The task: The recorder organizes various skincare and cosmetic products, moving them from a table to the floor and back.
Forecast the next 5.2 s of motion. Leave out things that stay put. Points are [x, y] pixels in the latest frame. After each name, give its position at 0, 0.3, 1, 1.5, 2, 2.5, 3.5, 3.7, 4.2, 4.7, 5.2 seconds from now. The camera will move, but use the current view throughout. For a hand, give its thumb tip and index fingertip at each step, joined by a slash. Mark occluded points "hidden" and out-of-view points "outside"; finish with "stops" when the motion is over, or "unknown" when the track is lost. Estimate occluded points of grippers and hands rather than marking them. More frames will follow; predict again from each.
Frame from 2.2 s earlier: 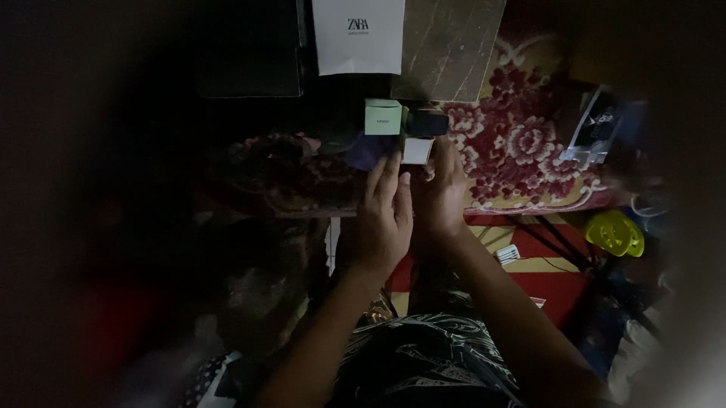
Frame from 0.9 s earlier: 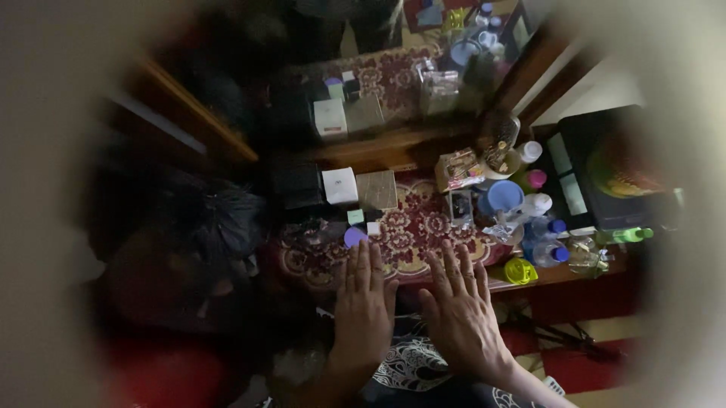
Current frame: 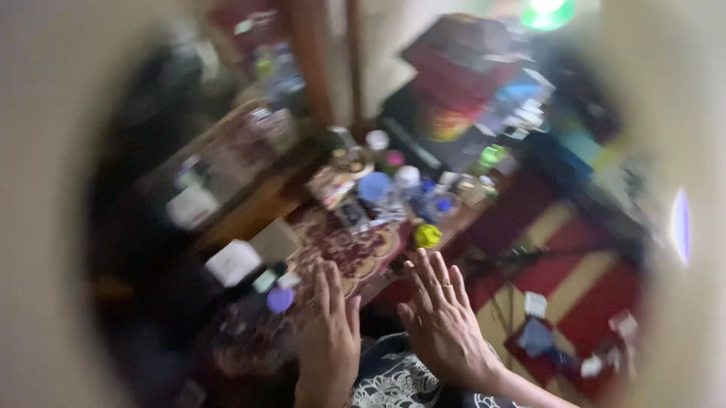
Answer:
left hand: [359, 297]/[328, 263] [412, 300]/[401, 256] outside/[664, 389] outside outside outside outside outside outside [674, 376]/[676, 357] [632, 367]/[635, 350]
right hand: [403, 309]/[412, 261] [463, 336]/[492, 302] outside outside outside outside outside outside outside [684, 389]/[698, 381] [610, 369]/[621, 366]

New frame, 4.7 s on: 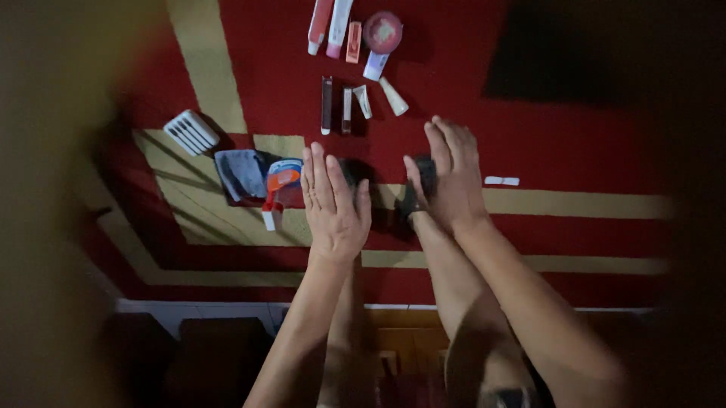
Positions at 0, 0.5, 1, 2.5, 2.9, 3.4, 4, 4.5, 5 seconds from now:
cream tube with round white cap: [394, 96] [394, 96] [387, 93] [318, 133] [322, 130] [327, 155] outside hidden hidden
small white squeeze tube: [363, 101] [363, 101] [363, 101] [363, 101] [364, 97] [374, 123] outside hidden hidden
left hand: [361, 180]/[328, 155] [355, 144]/[329, 122] [358, 143]/[330, 120] [332, 137]/[320, 124] [335, 135]/[323, 121] [338, 160]/[325, 141] outside unknown
right hand: [410, 162]/[431, 125] [383, 110]/[398, 86] [392, 109]/[400, 93] [368, 124]/[378, 102] [364, 108]/[375, 91] [376, 136]/[382, 119] outside unknown

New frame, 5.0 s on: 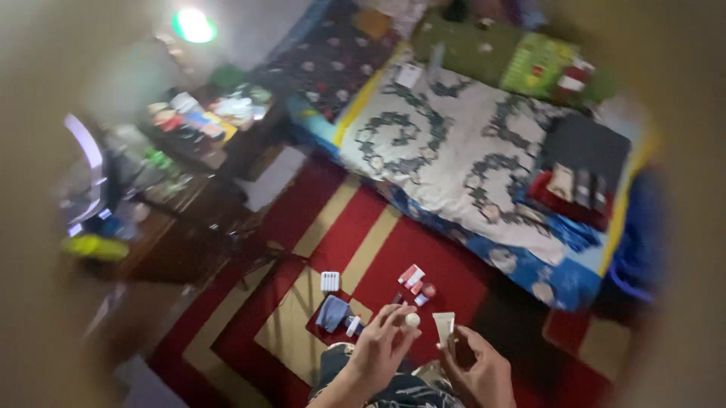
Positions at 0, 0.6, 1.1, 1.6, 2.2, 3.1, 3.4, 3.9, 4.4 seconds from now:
cream tube with round white cap: [412, 321] [314, 372] outside outside outside outside outside outside outside
small white squeeze tube: [444, 326] [406, 322] [290, 357] [146, 393] [23, 352] outside outside outside outside
left hand: [415, 333]/[412, 311] [328, 375]/[308, 358] outside outside outside outside outside outside outside
right hand: [441, 345]/[453, 329] [414, 345]/[403, 330] [301, 367]/[284, 360] outside/[154, 386] [19, 368]/[25, 341] outside outside outside outside

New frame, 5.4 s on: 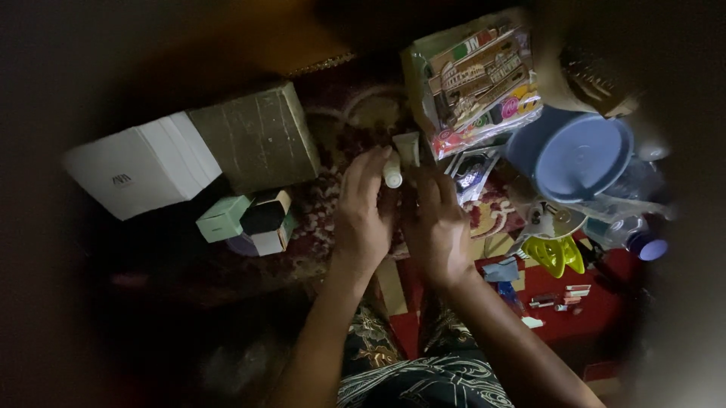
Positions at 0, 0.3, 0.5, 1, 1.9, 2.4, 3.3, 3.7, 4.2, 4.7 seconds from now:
cream tube with round white cap: [392, 172] [391, 173] [391, 170] [389, 190] [389, 190] [389, 190] hidden hidden hidden hidden
left hand: [387, 194]/[384, 148] [384, 191]/[384, 148] [389, 190]/[376, 146] [396, 314]/[362, 271] outside outside outside outside outside outside
right hand: [406, 197]/[416, 170] [405, 191]/[413, 168] [411, 198]/[424, 170] [452, 319]/[474, 282] outside outside outside outside outside outside

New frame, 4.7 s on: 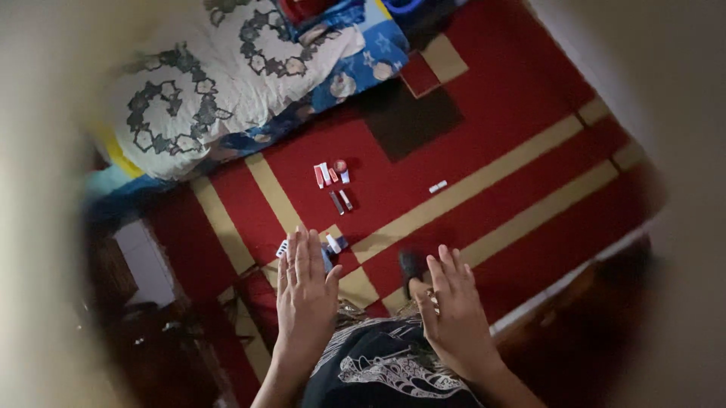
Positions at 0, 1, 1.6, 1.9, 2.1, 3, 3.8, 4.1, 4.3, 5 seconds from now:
long dark cosmetic box: [337, 203] [337, 203] [337, 203] [337, 203] [337, 203] [337, 205] [338, 196] [334, 179] [329, 169] [314, 147]
lip gloss box with white label: [346, 199] [346, 199] [346, 199] [346, 199] [346, 199] [347, 201] [356, 187] [355, 175] [349, 153] [340, 127]
left hand: [338, 268]/[310, 234] [341, 188]/[309, 166] [325, 146]/[300, 132] [322, 160]/[304, 149] [322, 171]/[306, 161] [342, 207]/[330, 208] [344, 200]/[332, 201] [339, 182]/[333, 184] [336, 173]/[328, 174] [325, 153]/[312, 153]
right hand: [420, 294]/[435, 259] [396, 177]/[399, 149] [369, 126]/[373, 109] [357, 139]/[359, 125] [350, 154]/[353, 142] [348, 207]/[354, 204] [357, 197]/[363, 194] [358, 186]/[366, 179] [350, 167]/[359, 159] [344, 146]/[359, 142]

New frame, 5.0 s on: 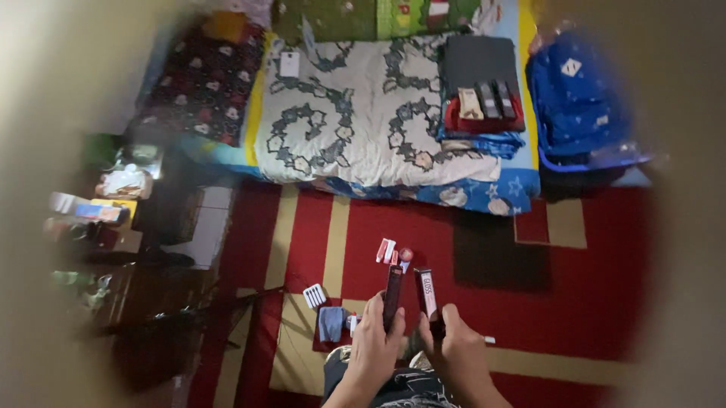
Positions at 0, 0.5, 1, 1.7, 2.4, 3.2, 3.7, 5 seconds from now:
long dark cosmetic box: [392, 296] [370, 303] [336, 367] outside outside outside outside outside
lip gloss box with white label: [429, 296] [404, 305] [371, 335] outside outside outside outside outside
left hand: [399, 312]/[388, 295] [382, 322]/[368, 319] [353, 381]/[345, 371] outside outside outside outside outside
right hand: [421, 319]/[437, 325] [403, 329]/[422, 333] [382, 363]/[393, 347] outside outside outside outside outside

